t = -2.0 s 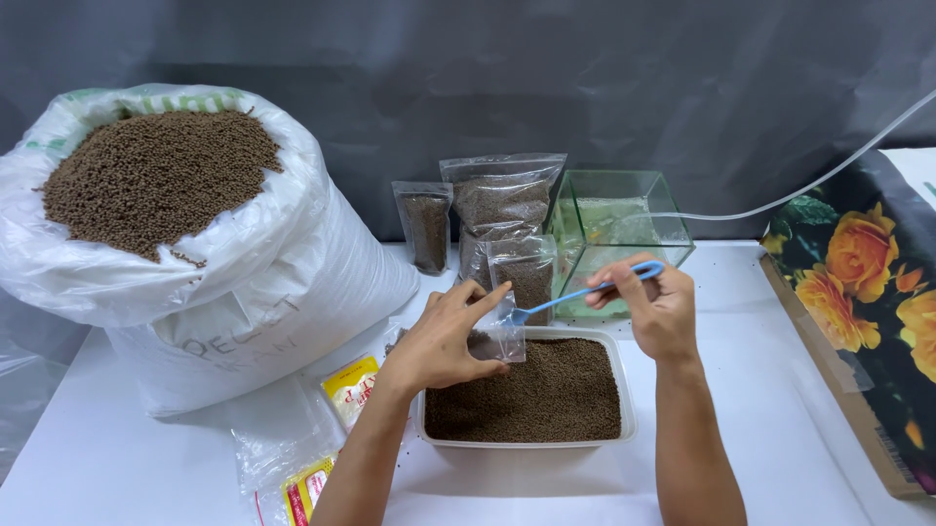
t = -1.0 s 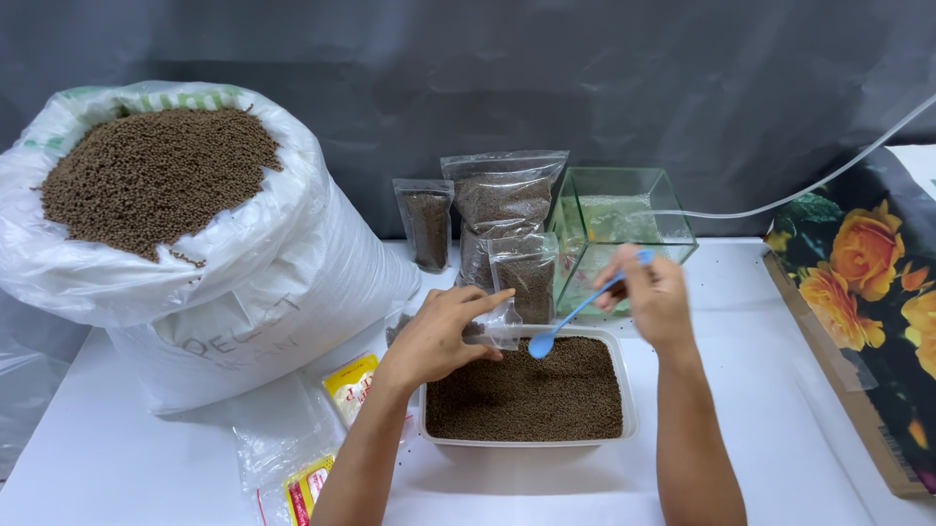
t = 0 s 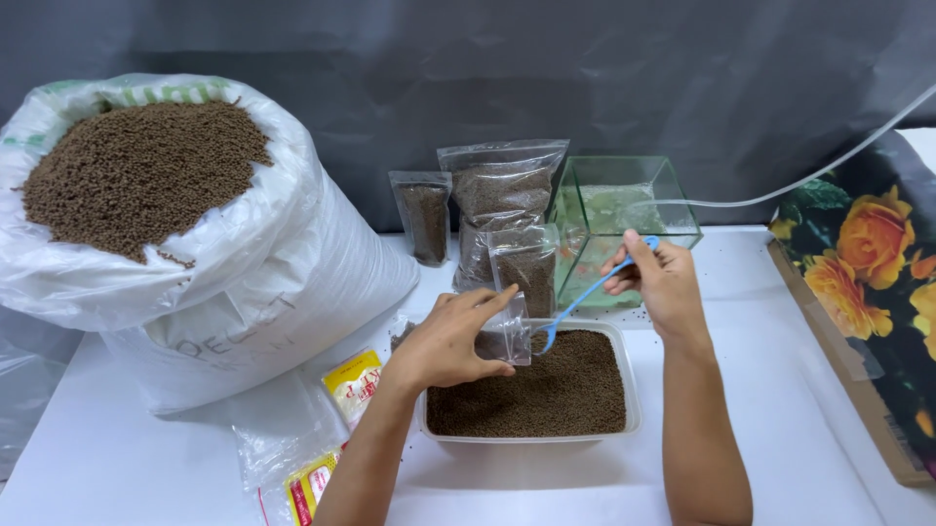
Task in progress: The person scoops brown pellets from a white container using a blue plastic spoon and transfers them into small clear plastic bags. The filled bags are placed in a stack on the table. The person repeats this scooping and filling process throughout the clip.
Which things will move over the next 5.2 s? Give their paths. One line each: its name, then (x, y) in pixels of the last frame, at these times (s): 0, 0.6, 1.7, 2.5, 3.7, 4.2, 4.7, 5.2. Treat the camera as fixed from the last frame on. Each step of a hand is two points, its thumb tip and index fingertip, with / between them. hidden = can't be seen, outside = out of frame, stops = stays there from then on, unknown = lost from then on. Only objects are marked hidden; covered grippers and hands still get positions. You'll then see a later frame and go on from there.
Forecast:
blue plastic spoon: (592, 289) (601, 286) (545, 328) (577, 278) (583, 276) (587, 275) (566, 301) (564, 325)
left hand: (512, 378)/(515, 287) (511, 384)/(513, 292) (488, 364)/(508, 291) (502, 374)/(512, 289) (503, 365)/(521, 287) (501, 365)/(522, 285) (495, 354)/(514, 289) (502, 371)/(514, 287)
right hand: (627, 231)/(615, 262) (642, 228)/(630, 255) (544, 291)/(541, 313) (612, 238)/(600, 260) (629, 234)/(612, 261) (632, 235)/(614, 264) (578, 255)/(571, 281) (565, 275)/(563, 299)

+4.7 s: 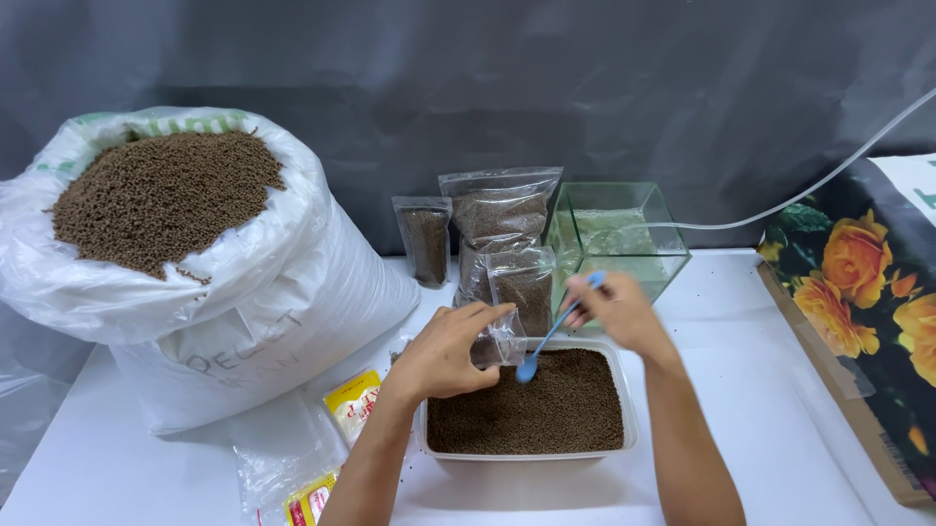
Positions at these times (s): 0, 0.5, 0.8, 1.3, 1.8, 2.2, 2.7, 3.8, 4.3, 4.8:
blue plastic spoon: (560, 323) (559, 346) (587, 319) (588, 297) (554, 330) (559, 334) (586, 312) (565, 309) (577, 311) (560, 309)
left hand: (491, 373)/(510, 310) (498, 390)/(509, 308) (496, 391)/(510, 310) (503, 394)/(514, 311) (492, 380)/(512, 315) (484, 382)/(505, 314) (493, 390)/(508, 314) (500, 391)/(512, 313) stops
right hand: (571, 278)/(565, 303) (559, 298)/(558, 321) (604, 264)/(600, 288) (626, 254)/(614, 278) (563, 292)/(559, 314) (565, 288)/(565, 308) (613, 258)/(607, 273) (598, 277)/(593, 293) (614, 269)/(610, 286) (593, 273)/(589, 290)

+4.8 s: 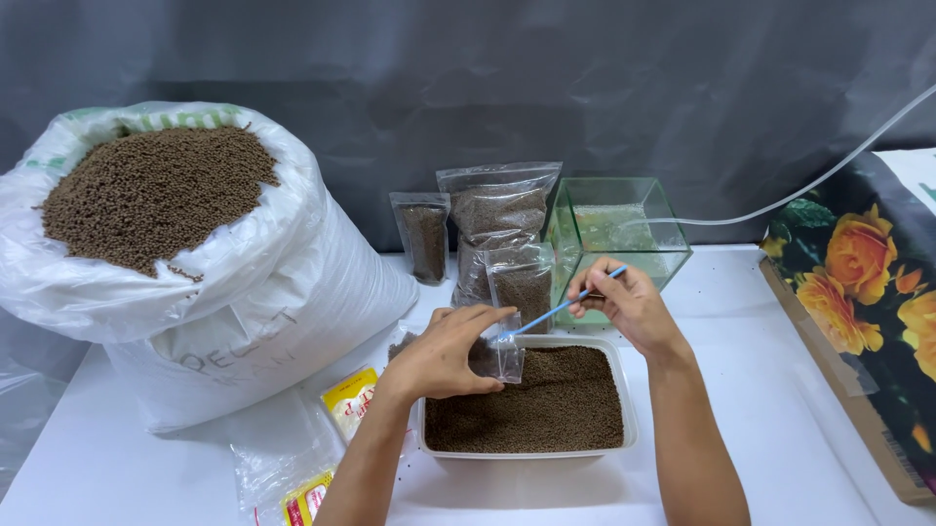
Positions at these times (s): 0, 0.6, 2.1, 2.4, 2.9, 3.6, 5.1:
blue plastic spoon: (560, 307) (599, 285) (593, 309) (551, 352) (585, 319) (593, 301) (566, 301)
small clear plastic bag of pellets: (478, 354) (467, 319) (472, 345) (478, 321) (472, 346) (474, 337) (475, 349)
left hand: (500, 393)/(512, 312) (497, 356)/(495, 270) (498, 384)/(499, 306) (504, 366)/(505, 275) (491, 390)/(504, 306) (501, 378)/(502, 297) (501, 395)/(507, 306)
right hand: (593, 271)/(590, 288) (658, 243)/(643, 261) (614, 256)/(604, 288) (546, 318)/(548, 336) (605, 267)/(602, 285) (632, 246)/(620, 274) (607, 264)/(593, 287)

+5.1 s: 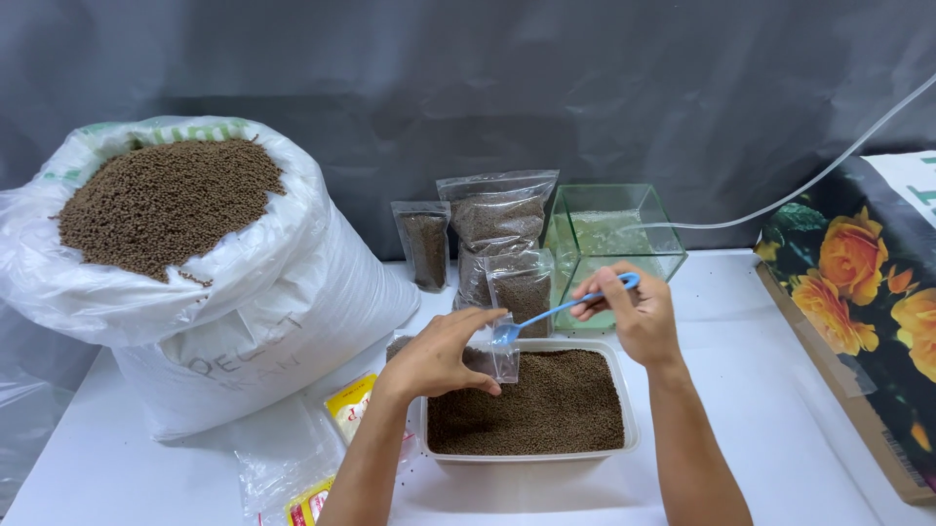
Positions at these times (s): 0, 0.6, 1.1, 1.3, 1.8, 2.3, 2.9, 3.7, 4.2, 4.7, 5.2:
blue plastic spoon: (563, 307) (555, 313) (579, 308) (564, 307) (573, 309) (553, 314) (552, 313) (559, 342) (550, 311) (572, 318) (564, 338)
small clear plastic bag of pellets: (474, 355) (475, 356) (475, 355) (478, 355) (476, 352) (477, 355) (433, 317) (472, 355) (475, 356) (475, 349) (473, 357)
left hand: (500, 400)/(505, 312) (504, 400)/(507, 313) (502, 398)/(508, 309) (505, 398)/(508, 310) (503, 398)/(507, 310) (504, 397)/(508, 309) (455, 320)/(443, 245) (498, 402)/(499, 313) (500, 403)/(500, 317) (503, 388)/(500, 312) (500, 403)/(500, 315)
right hand: (602, 270)/(589, 293) (588, 277)/(578, 299) (614, 265)/(604, 294) (597, 270)/(586, 297) (605, 270)/(594, 298) (584, 277)/(576, 304) (580, 274)/(565, 295) (571, 289)/(567, 307) (579, 276)/(568, 295) (591, 263)/(586, 291) (574, 289)/(569, 306)

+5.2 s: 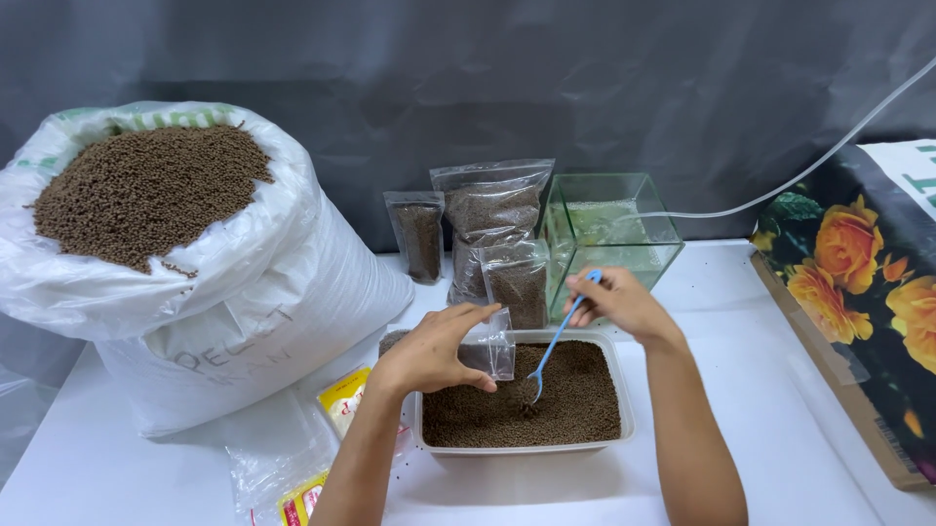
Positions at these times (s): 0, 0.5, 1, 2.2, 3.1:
blue plastic spoon: (560, 330) (551, 300) (548, 332) (571, 290) (573, 313)
small clear plastic bag of pellets: (469, 351) (469, 350) (458, 302) (471, 345) (475, 343)
left hand: (497, 396)/(496, 308) (496, 396)/(497, 308) (487, 332)/(474, 242) (502, 387)/(498, 304) (504, 382)/(504, 300)
right hand: (570, 281)/(565, 299) (583, 260)/(577, 280) (550, 284)/(549, 309) (613, 250)/(605, 268) (589, 260)/(584, 279)

